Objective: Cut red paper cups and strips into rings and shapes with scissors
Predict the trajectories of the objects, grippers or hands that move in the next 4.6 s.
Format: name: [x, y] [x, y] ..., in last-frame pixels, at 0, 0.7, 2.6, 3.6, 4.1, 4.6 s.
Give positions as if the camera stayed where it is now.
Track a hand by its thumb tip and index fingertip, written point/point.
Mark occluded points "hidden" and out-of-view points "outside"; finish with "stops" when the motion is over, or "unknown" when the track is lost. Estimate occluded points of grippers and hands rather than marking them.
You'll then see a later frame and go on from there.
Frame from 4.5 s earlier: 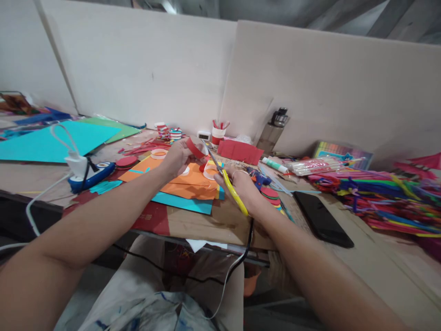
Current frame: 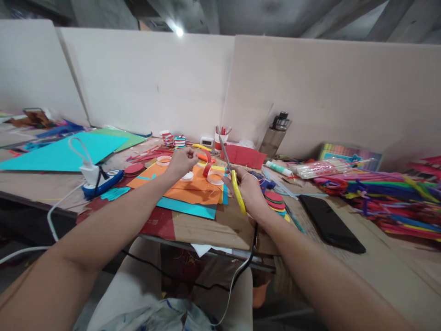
red paper cup ring with gold print: hidden hidden [200, 161] [203, 166] [203, 164] [210, 166]

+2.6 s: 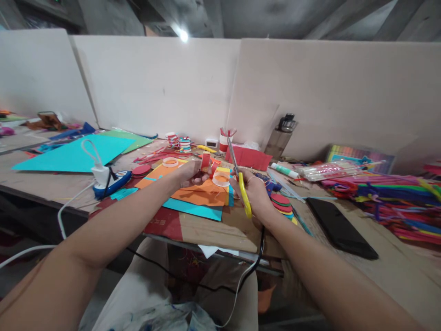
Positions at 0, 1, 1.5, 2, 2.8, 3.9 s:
yellow and red handled scissors: [238, 175] [242, 176] [241, 174] [240, 172] [247, 174] [242, 176]
red paper cup ring with gold print: [206, 163] [208, 168] [209, 166] [215, 168] [217, 174] [215, 161]
left hand: [212, 164]/[208, 170] [206, 172]/[204, 166] [201, 168]/[211, 163] [211, 168]/[215, 165] [224, 176]/[223, 173] [213, 153]/[210, 160]

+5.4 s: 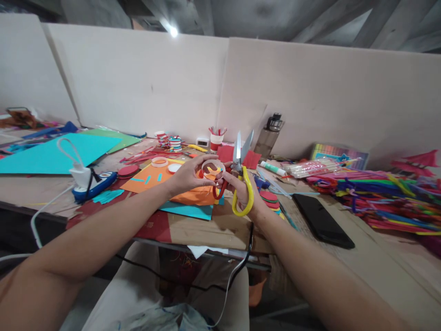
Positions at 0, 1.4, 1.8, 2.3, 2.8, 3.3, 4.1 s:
red paper cup ring with gold print: [212, 170] [216, 167] [217, 168] [216, 167] [213, 167] [207, 171] [223, 185]
left hand: [217, 186]/[220, 157] [211, 166]/[213, 155] [211, 172]/[215, 154] [209, 167]/[208, 170] [208, 163]/[208, 163] [207, 173]/[211, 171] [217, 176]/[216, 179]

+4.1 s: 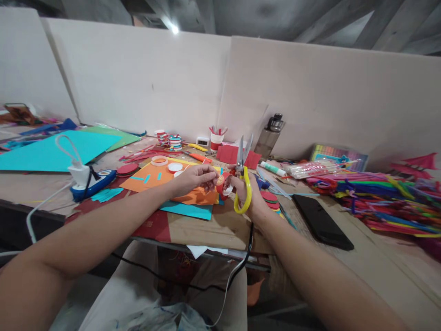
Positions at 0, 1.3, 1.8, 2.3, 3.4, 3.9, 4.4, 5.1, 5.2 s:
yellow and red handled scissors: [240, 173] [239, 173] [237, 169] hidden [236, 173] [233, 173] [227, 178] stops
red paper cup ring with gold print: [223, 185] [219, 178] [217, 182] [215, 178] [213, 171] [207, 154] stops
left hand: [218, 175]/[216, 179] [216, 173]/[213, 179] [214, 177]/[213, 184] [212, 170]/[213, 178] [223, 164]/[219, 168] [215, 148]/[213, 152] [214, 154]/[210, 152] stops

